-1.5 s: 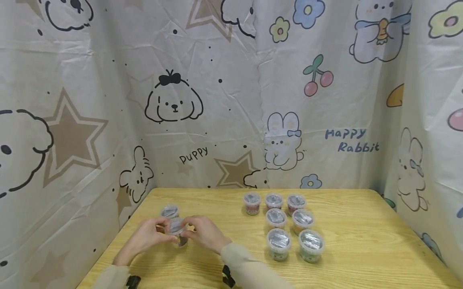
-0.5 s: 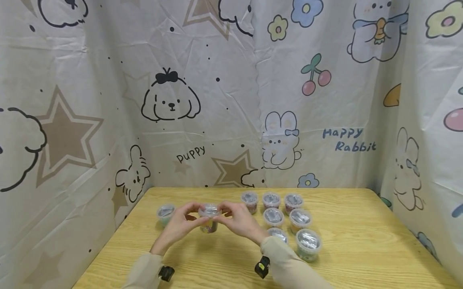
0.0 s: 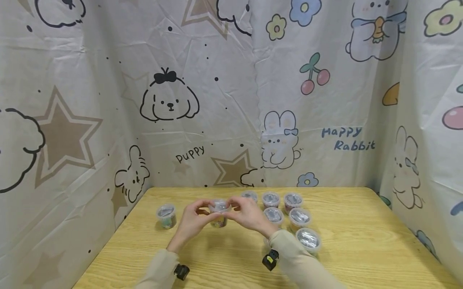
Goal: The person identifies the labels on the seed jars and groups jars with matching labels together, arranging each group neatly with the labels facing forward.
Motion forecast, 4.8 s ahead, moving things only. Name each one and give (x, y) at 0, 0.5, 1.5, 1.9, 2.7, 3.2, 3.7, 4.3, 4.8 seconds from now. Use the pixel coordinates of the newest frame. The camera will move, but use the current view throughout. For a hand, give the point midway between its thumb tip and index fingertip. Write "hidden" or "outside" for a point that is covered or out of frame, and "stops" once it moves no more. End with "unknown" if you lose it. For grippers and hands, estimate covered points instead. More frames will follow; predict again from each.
seed jar with orange label: (219, 212) (228, 208) (235, 201) (238, 204) stops
left hand: (218, 208) (226, 201) (229, 204) (233, 206) (234, 208) (235, 208) (236, 207) (235, 204) (233, 197)
right hand: (224, 209) (236, 207) (244, 201) (241, 196) (240, 194) (240, 194) (241, 194) (247, 198) (246, 201)

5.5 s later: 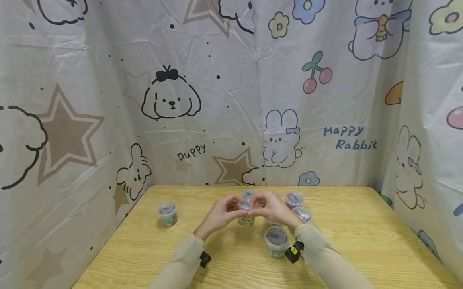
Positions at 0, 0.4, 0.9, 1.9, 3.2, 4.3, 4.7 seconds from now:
left hand: (245, 206) (246, 213) (246, 218) (246, 219) (232, 207) (180, 208) (172, 208)
right hand: (250, 210) (252, 213) (252, 217) (253, 219) (235, 210) (202, 215) (192, 216)

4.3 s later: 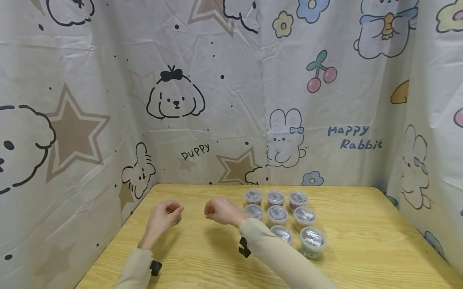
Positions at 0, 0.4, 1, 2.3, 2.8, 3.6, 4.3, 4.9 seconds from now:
seed jar with teal label: (172, 212) (173, 212) (172, 212) (190, 214) (202, 210) (212, 208) (218, 207) (222, 206)
left hand: (184, 206) (176, 206) (174, 213) (191, 214) (201, 210) (209, 207) (216, 201) (220, 197)
right hand: (206, 214) (196, 215) (185, 214) (196, 212) (205, 206) (215, 205) (225, 202) (229, 202)

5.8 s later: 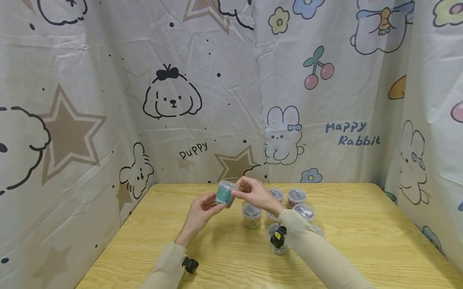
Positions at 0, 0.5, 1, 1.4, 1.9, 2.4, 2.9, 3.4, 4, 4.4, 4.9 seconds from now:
seed jar with teal label: (226, 193) (229, 195) (230, 195) (230, 193) (231, 193) (230, 192) (232, 193) (233, 203) (232, 209) (237, 214) (244, 218)
left hand: (222, 197) (226, 200) (225, 198) (226, 197) (225, 195) (224, 196) (225, 197) (227, 193) (233, 201) (234, 208) (238, 214)
right hand: (234, 190) (233, 192) (237, 191) (236, 189) (240, 188) (238, 190) (240, 191) (239, 201) (239, 206) (241, 210) (248, 215)

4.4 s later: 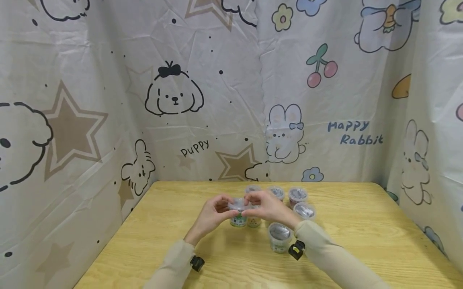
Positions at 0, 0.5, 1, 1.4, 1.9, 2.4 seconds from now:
seed jar with teal label: (238, 212) (245, 216) (246, 222) (247, 228) (250, 234) (252, 235)
left hand: (235, 206) (239, 212) (239, 221) (240, 227) (243, 234) (244, 235)
right hand: (242, 209) (249, 213) (250, 221) (252, 226) (256, 235) (258, 237)

